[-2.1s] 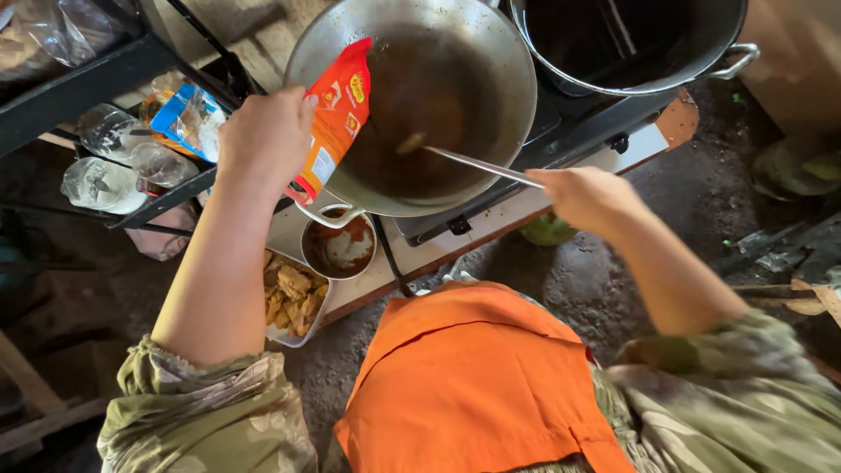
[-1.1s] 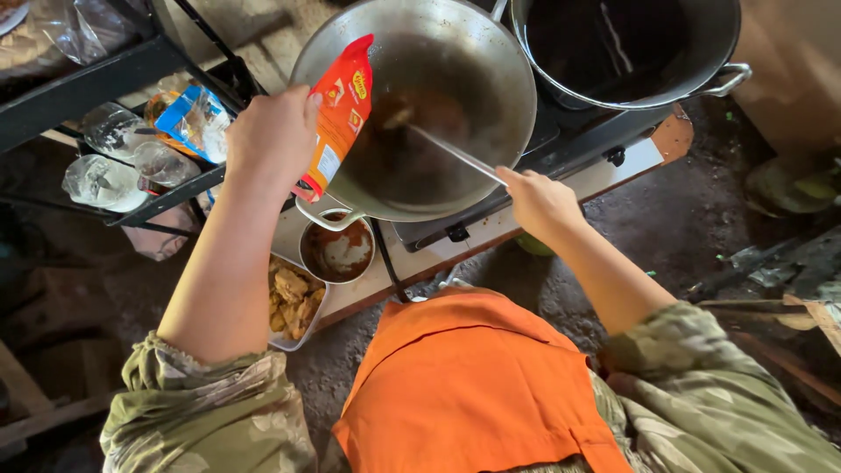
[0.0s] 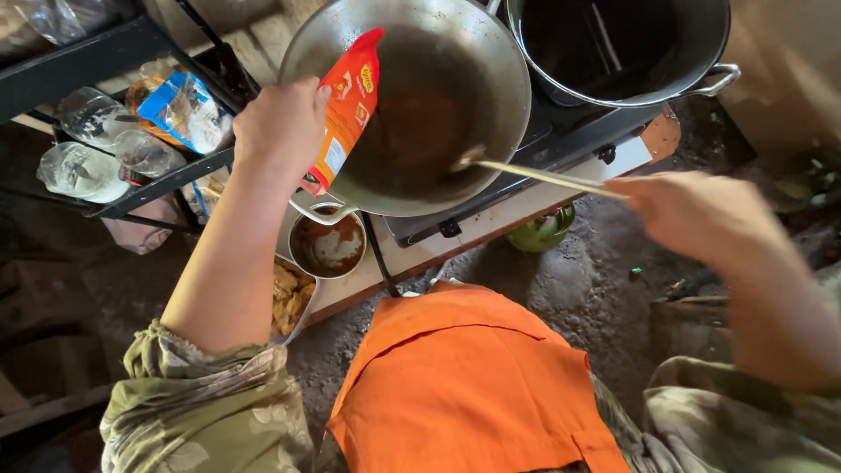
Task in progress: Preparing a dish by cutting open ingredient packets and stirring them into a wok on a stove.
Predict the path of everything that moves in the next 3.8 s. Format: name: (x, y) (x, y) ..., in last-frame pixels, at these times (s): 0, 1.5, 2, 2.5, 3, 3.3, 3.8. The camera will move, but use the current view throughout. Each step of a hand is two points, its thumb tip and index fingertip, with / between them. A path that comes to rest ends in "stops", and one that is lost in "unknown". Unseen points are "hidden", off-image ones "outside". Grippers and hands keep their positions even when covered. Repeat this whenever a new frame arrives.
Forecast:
red sauce pouch: (346, 109) (334, 119) (333, 121) (337, 116) (323, 102) (331, 101) (361, 106)
long metal spatula: (541, 176) (523, 145) (477, 102) (493, 176) (473, 139) (478, 145) (501, 175)
left hand: (326, 89)/(314, 104) (318, 98)/(305, 109) (317, 103)/(305, 112) (321, 101)/(308, 110) (302, 97)/(292, 109) (303, 115)/(298, 121) (334, 152)/(329, 131)
right hand: (637, 205)/(610, 184) (601, 172)/(574, 154) (536, 141)/(524, 122) (537, 180)/(519, 179) (546, 179)/(528, 168) (543, 178)/(537, 155) (396, 179)/(372, 182)

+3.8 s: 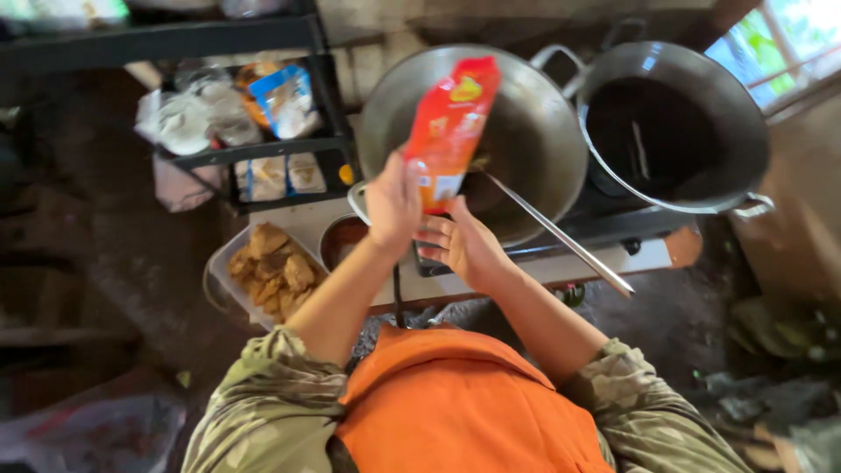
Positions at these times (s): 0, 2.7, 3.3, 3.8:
left hand: (413, 162)/(414, 144) (515, 375)/(531, 343) (665, 372)/(684, 339) (733, 381)/(748, 345)
right hand: (454, 203)/(428, 201) outside outside outside

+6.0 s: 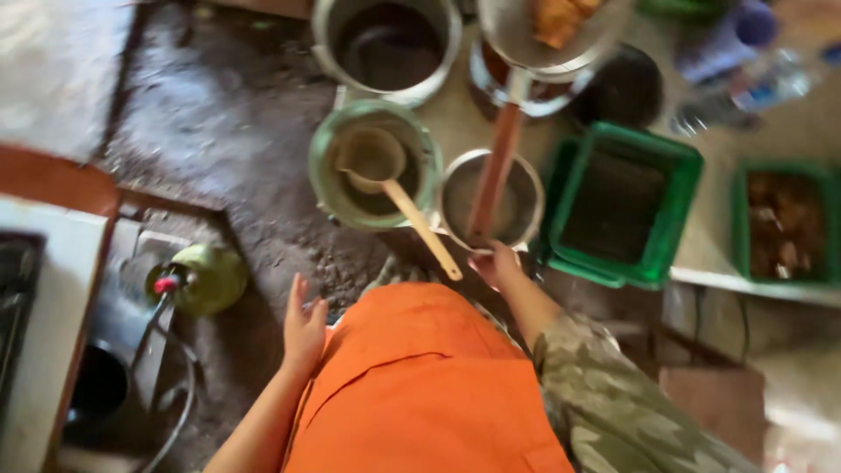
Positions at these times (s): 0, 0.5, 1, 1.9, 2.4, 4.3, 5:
steel water bowl: (490, 201) (472, 233) (274, 301) outside outside (416, 297) (503, 205)
left hand: (321, 303)/(294, 276) (274, 346)/(242, 329) outside outside outside (167, 395)/(176, 374) (373, 235)/(373, 237)
right hand: (491, 239)/(483, 244) (473, 250)/(461, 253) unknown

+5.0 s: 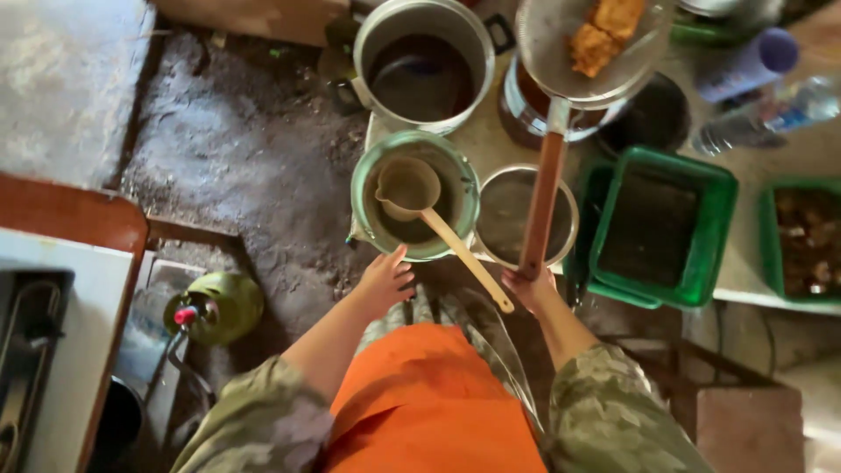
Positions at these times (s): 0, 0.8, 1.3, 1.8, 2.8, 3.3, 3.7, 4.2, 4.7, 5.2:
pale green bucket: (415, 194) (304, 285) outside outside outside outside outside outside outside outside
beige long-handled dipper: (424, 208) (424, 208) (126, 460) outside outside outside outside outside outside outside
left hand: (402, 250)/(399, 252) (312, 329)/(283, 312) outside outside outside outside outside outside outside outside

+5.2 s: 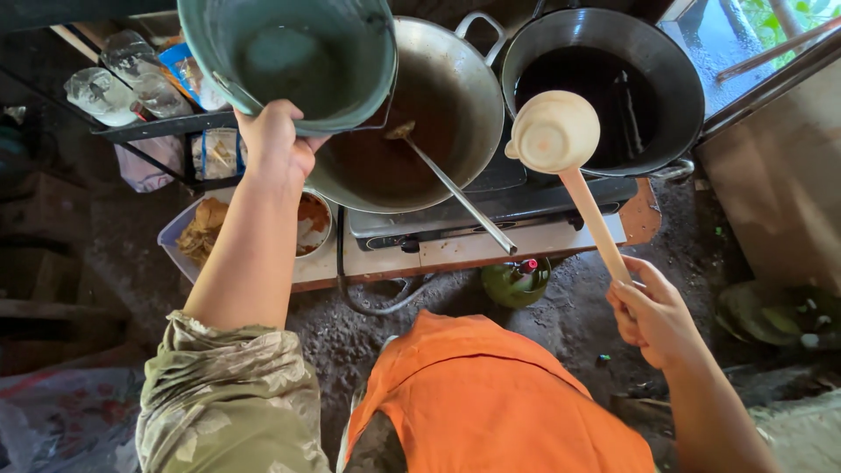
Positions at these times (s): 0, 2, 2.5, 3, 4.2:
left hand: (299, 117)/(250, 62) (684, 338)/(648, 288) (569, 422)/(567, 416) outside (60, 432)/(58, 415)

